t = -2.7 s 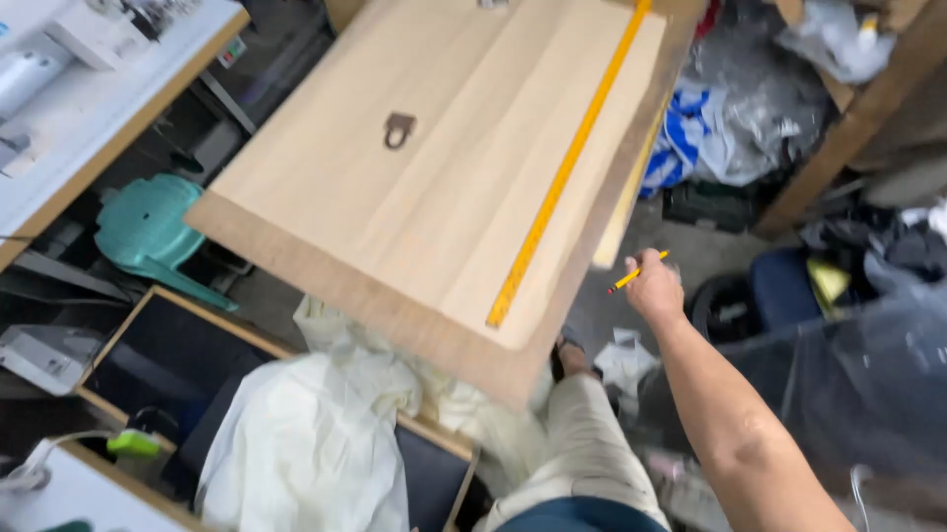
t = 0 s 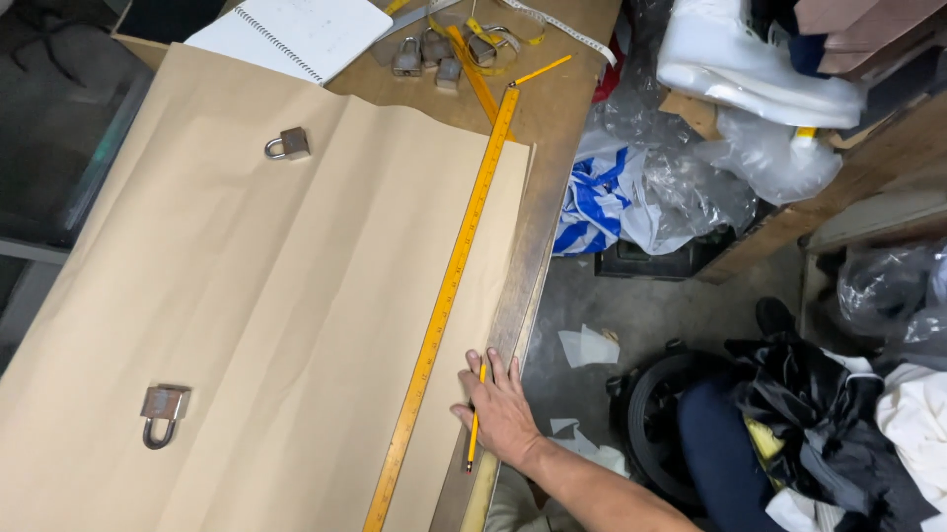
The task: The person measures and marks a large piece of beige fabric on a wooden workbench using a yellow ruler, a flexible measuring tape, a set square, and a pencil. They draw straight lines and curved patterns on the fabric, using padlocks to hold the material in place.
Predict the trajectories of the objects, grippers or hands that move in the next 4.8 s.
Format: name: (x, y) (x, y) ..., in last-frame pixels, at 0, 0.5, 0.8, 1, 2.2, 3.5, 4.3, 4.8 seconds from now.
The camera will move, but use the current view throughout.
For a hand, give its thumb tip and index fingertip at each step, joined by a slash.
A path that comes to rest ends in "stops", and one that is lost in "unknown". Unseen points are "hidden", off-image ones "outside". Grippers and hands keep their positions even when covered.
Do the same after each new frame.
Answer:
long yellow ruler: (442, 310) (442, 310) (442, 310) (474, 288) (458, 246) (458, 246) (458, 275) (443, 346)
yellow pencil with red eraser: (476, 417) (498, 402) (519, 190) (493, 135) (404, 160) (409, 176) (534, 171) (484, 300)
right hand: (455, 410)/(463, 380) (476, 398)/(483, 365) (502, 182)/(511, 164) (487, 127)/(493, 111) (389, 168)/(380, 140) (391, 182)/(388, 148) (514, 168)/(512, 136) (478, 296)/(465, 275)

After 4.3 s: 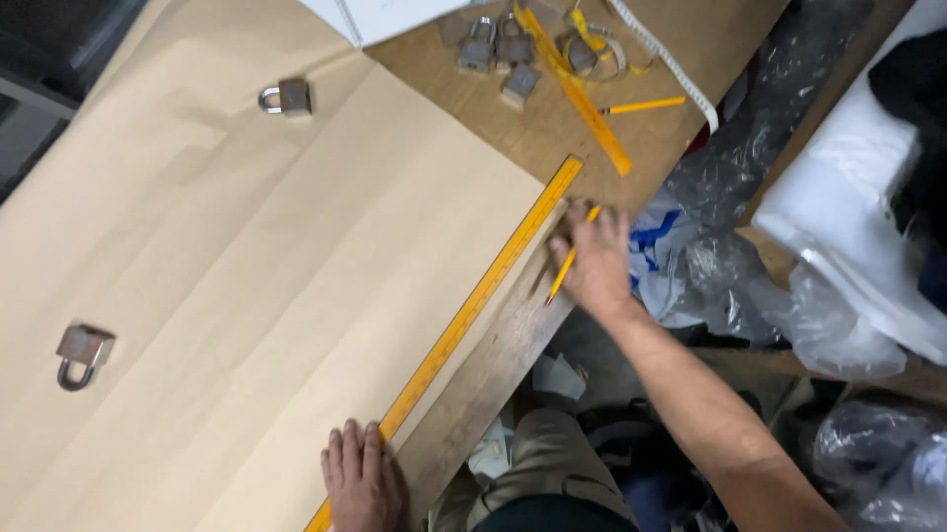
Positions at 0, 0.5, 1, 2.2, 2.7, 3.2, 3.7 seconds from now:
long yellow ruler: (444, 347) (399, 424) (387, 447) (432, 418) (443, 405) (426, 431) (415, 438)
yellow pencil with red eraser: (571, 257) (462, 385) outside hidden hidden outside outside
left hand: (389, 460)/(373, 426) outside/(308, 525) outside unknown
right hand: (551, 245)/(563, 208) (456, 377)/(451, 352) (347, 472)/(339, 438) (402, 439)/(449, 372) (420, 427)/(470, 360) stops

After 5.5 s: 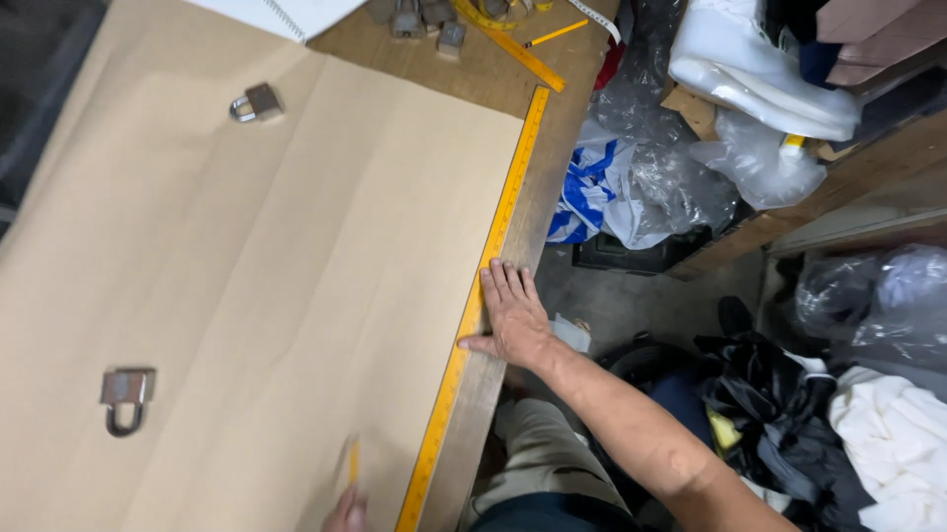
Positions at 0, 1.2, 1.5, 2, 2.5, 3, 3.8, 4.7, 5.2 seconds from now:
long yellow ruler: (472, 313) (485, 252) (470, 295) (457, 318) (450, 333) (456, 322) (437, 390) (427, 365) (393, 348)
yellow pencil with red eraser: (354, 473) (480, 182) (404, 413) outside outside (356, 475) outside outside outside
left hand: (361, 490)/(359, 481) (483, 179)/(486, 171) (418, 398)/(417, 415) outside/(393, 530) outside/(395, 529) (329, 473)/(362, 457) outside outside unknown
right hand: (458, 346)/(483, 268) (449, 350)/(476, 272) (451, 350)/(476, 271) (447, 351)/(480, 266) (408, 445)/(438, 377) (410, 479)/(439, 392) (405, 479)/(437, 390) (395, 481)/(407, 413) (426, 446)/(433, 389)

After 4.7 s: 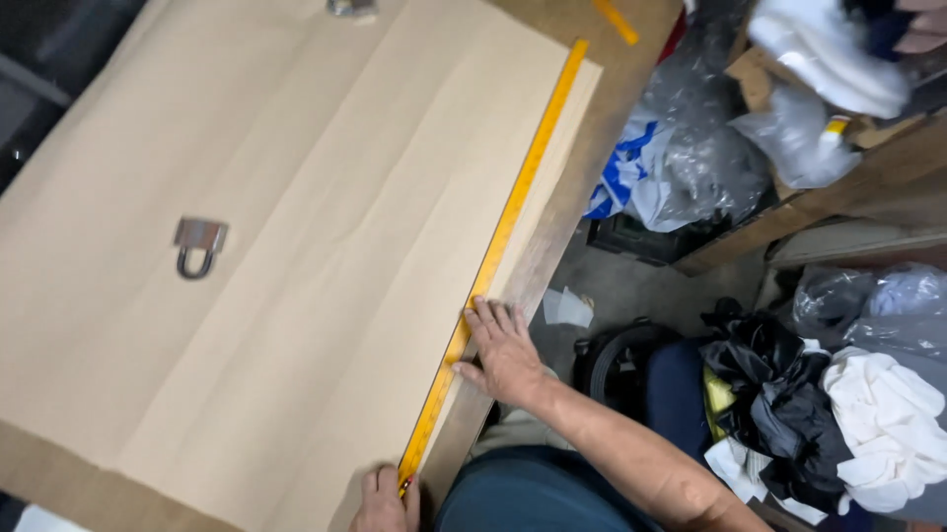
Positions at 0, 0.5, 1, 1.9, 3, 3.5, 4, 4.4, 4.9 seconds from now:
long yellow ruler: (488, 269) (470, 239) (446, 200) (441, 160) (427, 41) stops
yellow pencil with red eraser: (405, 483) (429, 421) (462, 336) (597, 176) outside outside outside outside (634, 83)
right hand: (453, 361)/(469, 304) (479, 340)/(491, 291) (509, 314)/(486, 282) (586, 175)/(564, 148) outside outside outside outside (614, 86)/(600, 83)

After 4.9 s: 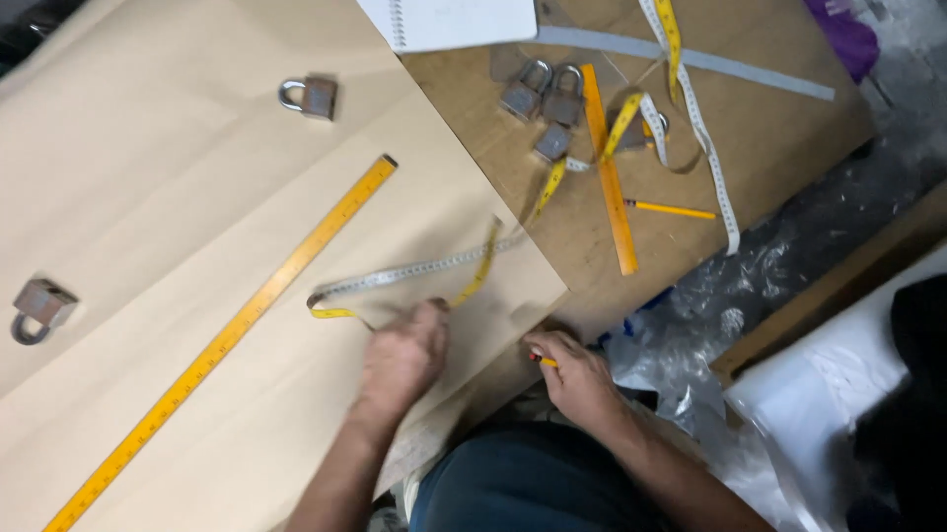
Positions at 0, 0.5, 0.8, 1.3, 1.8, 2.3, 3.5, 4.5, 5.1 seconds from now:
yellow pencil with red eraser: (559, 366) (547, 327) (554, 330) (557, 324) (563, 345) (584, 323) (613, 308) (556, 50) (602, 44)
yellow and white measuring tape: (599, 155) (563, 167) (563, 168) (570, 164) (570, 165) (570, 167) (632, 103) (700, 73) (700, 73)
left hand: (436, 326)/(427, 330) (490, 335)/(481, 343) (477, 343)/(470, 343) (467, 349)/(456, 355) (466, 349)/(455, 358) (466, 348)/(454, 356) (579, 140)/(567, 137) (480, 163)/(477, 136) (522, 94)/(515, 64)
right hand: (536, 355)/(526, 340) (547, 325)/(542, 291) (554, 332)/(546, 290) (557, 315)/(528, 311) (540, 336)/(520, 327) (567, 310)/(544, 295) (596, 300)/(592, 276) (531, 61)/(551, 29) (582, 47)/(596, 29)

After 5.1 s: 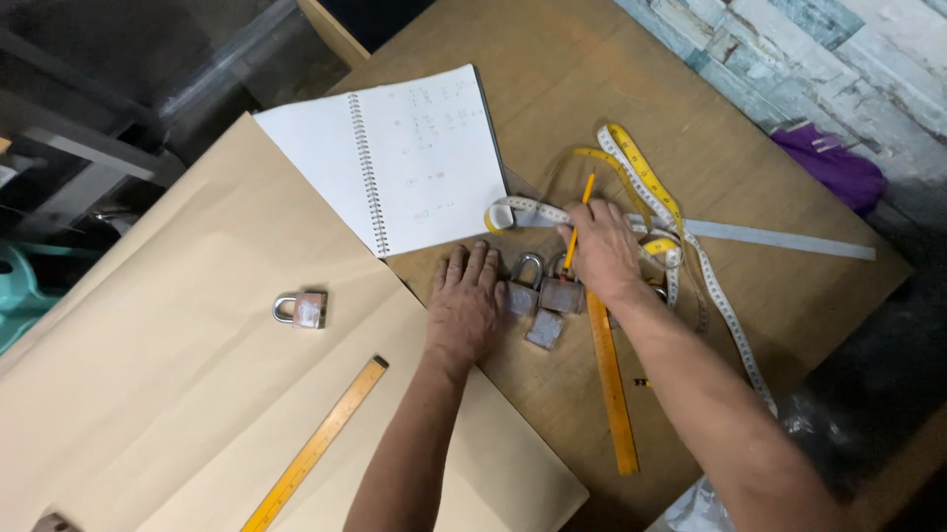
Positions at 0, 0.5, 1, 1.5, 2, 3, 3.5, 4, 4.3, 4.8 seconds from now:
yellow pencil with red eraser: (579, 225) (521, 316) (582, 306) (599, 308) (615, 313) (669, 528) outside outside outside outside
yellow pencil with dark end: (647, 383) (647, 383) (647, 383) (647, 383) (647, 383) (647, 383) (737, 381) (543, 311) (559, 291) (559, 291)
clear plastic set square: (511, 259) (497, 271) (513, 272) (490, 277) (487, 299) (593, 433) (607, 447) (610, 471) (601, 501) outside
steel padlock: (522, 290) (522, 285) (567, 277) (585, 278) (595, 269) stops
brownish padlock: (561, 290) (562, 279) (610, 271) (621, 279) (636, 274) stops
left hand: (503, 286)/(494, 254) (489, 300)/(489, 267) (503, 310)/(500, 271) (477, 310)/(479, 289) (461, 350)/(476, 320) (586, 517)/(594, 481) (690, 403)/(694, 393) (555, 356)/(549, 355) (503, 406)/(501, 382) outside
right hand: (559, 229)/(570, 211) (511, 326)/(510, 293) (573, 312)/(569, 284) (590, 309)/(586, 283) (598, 318)/(607, 291) (643, 507)/(669, 492) outside outside outside outside

